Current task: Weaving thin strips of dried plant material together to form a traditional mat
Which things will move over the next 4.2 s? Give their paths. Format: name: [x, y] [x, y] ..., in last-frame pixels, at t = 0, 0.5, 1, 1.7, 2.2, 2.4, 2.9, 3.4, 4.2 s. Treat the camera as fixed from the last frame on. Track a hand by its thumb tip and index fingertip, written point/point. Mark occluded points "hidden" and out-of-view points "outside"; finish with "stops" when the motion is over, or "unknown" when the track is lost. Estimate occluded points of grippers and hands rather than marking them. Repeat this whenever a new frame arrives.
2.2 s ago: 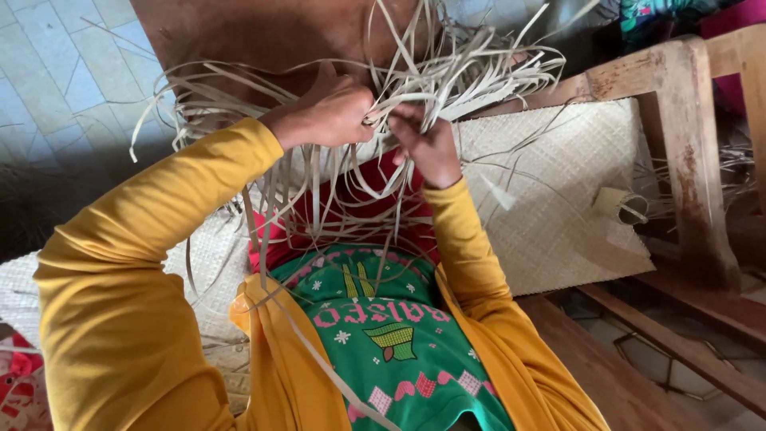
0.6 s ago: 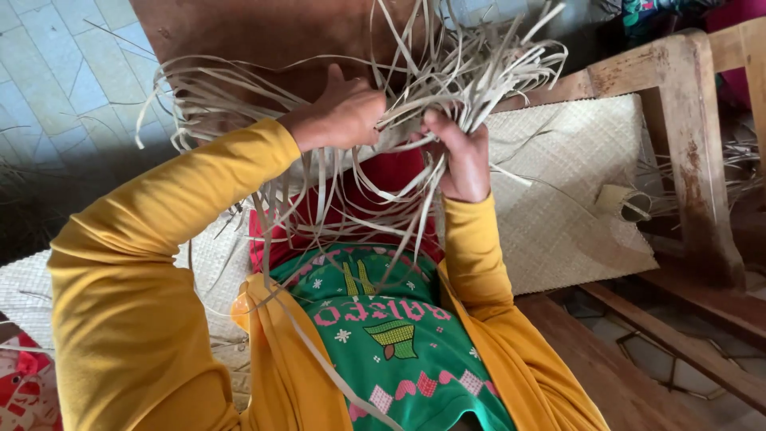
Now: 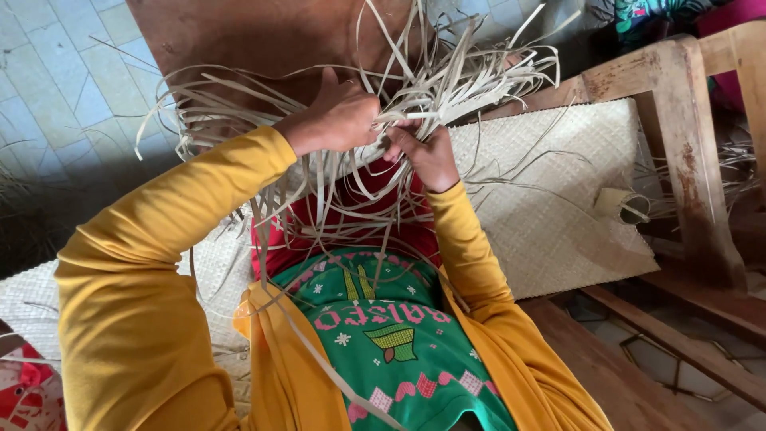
partly woven mat with loose dried strips: [373, 138] [375, 134] [373, 140] [384, 136] [398, 132] [388, 136] [368, 142] [388, 146] [385, 143]
left hand: [368, 134]/[357, 129] [377, 131]/[358, 127] [366, 122]/[355, 123] [374, 119]/[364, 115] [377, 118]/[361, 114] [379, 126]/[363, 119] [408, 93]/[396, 88] [500, 8]/outside [387, 102]/[378, 106]
right hand: [392, 132]/[391, 129] [376, 155]/[372, 151] [713, 281]/[610, 201] [631, 239]/[688, 253] [626, 242]/[647, 256] [621, 236]/[624, 251] [359, 163]/[363, 162] [354, 189]/[372, 156] [374, 174]/[375, 157]

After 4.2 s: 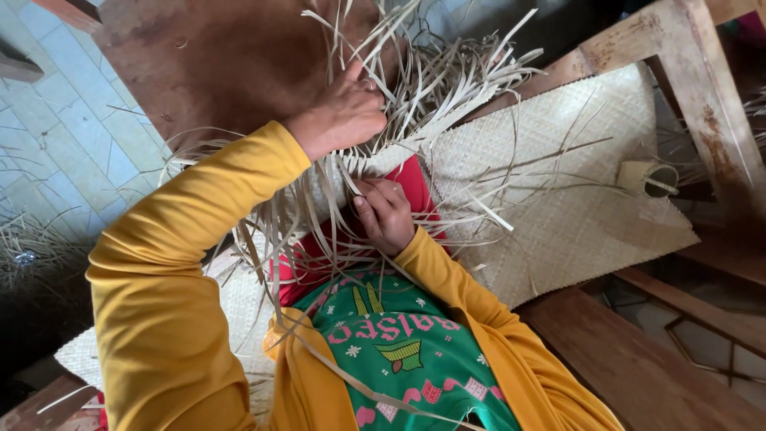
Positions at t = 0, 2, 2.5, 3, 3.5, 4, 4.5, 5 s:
partly woven mat with loose dried strips: [365, 165] [356, 179] [337, 178] [339, 181] [346, 172] [335, 171] stops
left hand: [363, 124]/[354, 129] [383, 166]/[379, 164] unknown
right hand: [357, 200]/[355, 183] [392, 168]/[394, 167] [375, 166]/[369, 164] [365, 171]/[366, 165] [374, 165]/[373, 153] [341, 151]/[332, 146] [313, 154]/[312, 141] [315, 180]/[304, 171]

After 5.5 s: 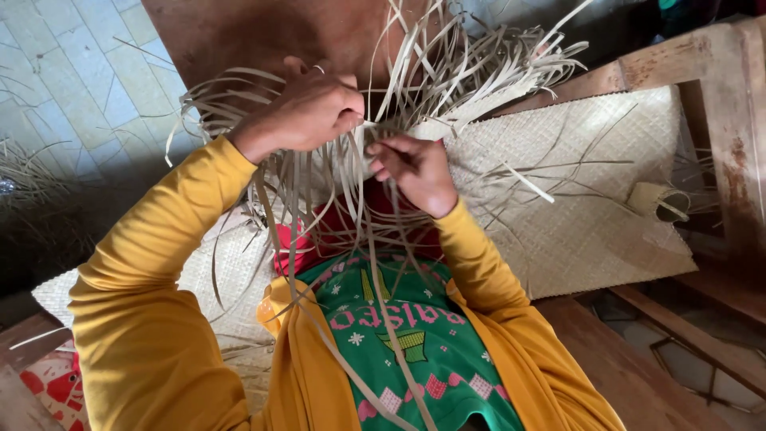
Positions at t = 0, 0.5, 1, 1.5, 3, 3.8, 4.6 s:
left hand: [350, 111]/[342, 129] [354, 111]/[343, 135] [350, 120]/[336, 135] [358, 118]/[353, 130] [364, 116]/[358, 122] [362, 125]/[365, 99] [367, 116]/[350, 130]
right hand: [380, 155]/[370, 150] [371, 147]/[367, 142] [394, 114]/[387, 105] [385, 128]/[384, 126] [397, 126]/[387, 126] [380, 150]/[382, 142] [388, 145]/[382, 140]

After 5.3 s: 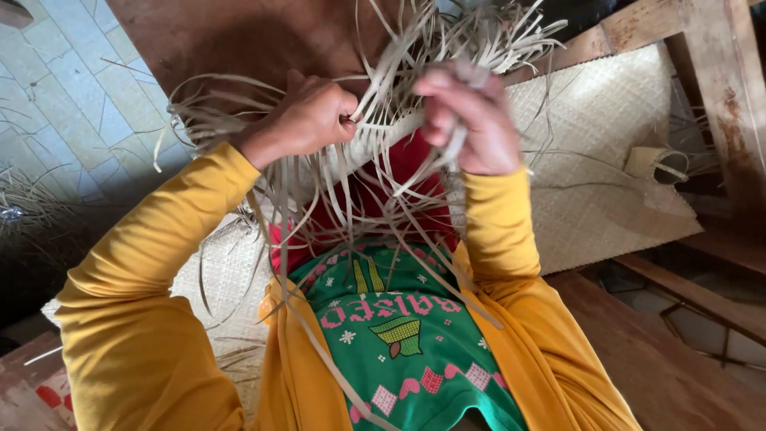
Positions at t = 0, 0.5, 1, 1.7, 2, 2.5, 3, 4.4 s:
left hand: [347, 125]/[328, 132] [349, 125]/[332, 139] [349, 122]/[328, 133] [357, 112]/[338, 125] [362, 117]/[355, 125] [357, 126]/[335, 129] [352, 122]/[336, 127] [361, 129]/[348, 132]
right hand: [444, 85]/[435, 75] [378, 121]/[369, 111] [371, 137]/[371, 128] [375, 141]/[364, 133] [363, 143]/[358, 145] [400, 114]/[393, 105] [376, 141]/[374, 138] [430, 108]/[425, 100]

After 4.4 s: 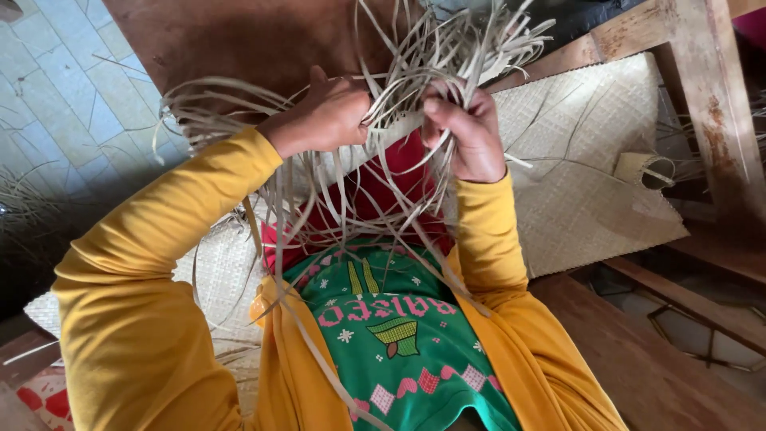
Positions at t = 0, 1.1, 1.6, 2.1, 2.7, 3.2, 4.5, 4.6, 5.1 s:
left hand: [358, 128]/[345, 131] [363, 123]/[343, 124] [368, 126]/[346, 121] [365, 135]/[349, 137] [362, 128]/[351, 128] [363, 123]/[352, 118] [371, 126]/[358, 120] [372, 129]/[357, 124] [367, 123]/[351, 126]
right hand: [428, 107]/[424, 99] [413, 149]/[411, 139] [390, 141]/[393, 141] [388, 129]/[381, 135] [387, 125]/[387, 121] [383, 148]/[383, 133] [404, 126]/[395, 117] [401, 124]/[388, 113] [391, 119]/[393, 111]

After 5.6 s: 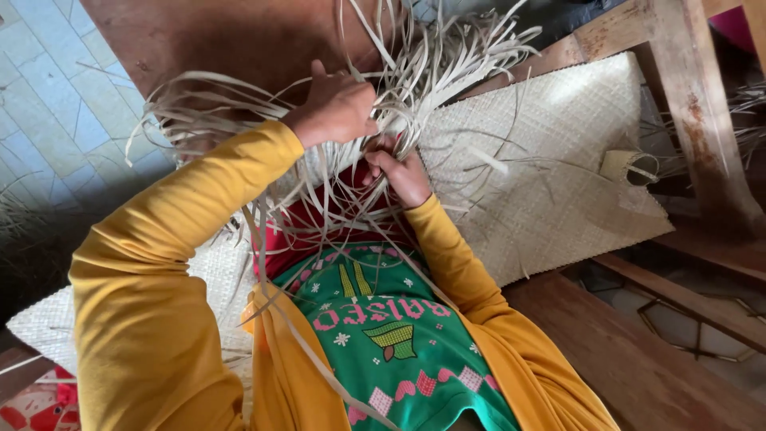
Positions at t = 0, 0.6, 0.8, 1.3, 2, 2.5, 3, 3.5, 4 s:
partly woven mat with loose dried strips: [361, 136] [369, 136] [371, 134] [370, 138] [376, 124] [397, 150] [392, 141] [389, 131] [369, 133]
left hand: [370, 128]/[351, 121] [379, 128]/[377, 116] [381, 126]/[380, 117] [375, 122]/[371, 118] [375, 106]/[368, 105] [414, 141]/[410, 133] [425, 121]/[421, 114] outside [335, 71]/[335, 86]
right hand: [372, 158]/[366, 152] [579, 167]/[455, 148] [636, 208]/[529, 147] [719, 271]/[617, 200] [683, 246]/[677, 274] [514, 169]/[517, 164] [476, 130]/[471, 136] [384, 161]/[400, 139] [402, 142]/[397, 133]

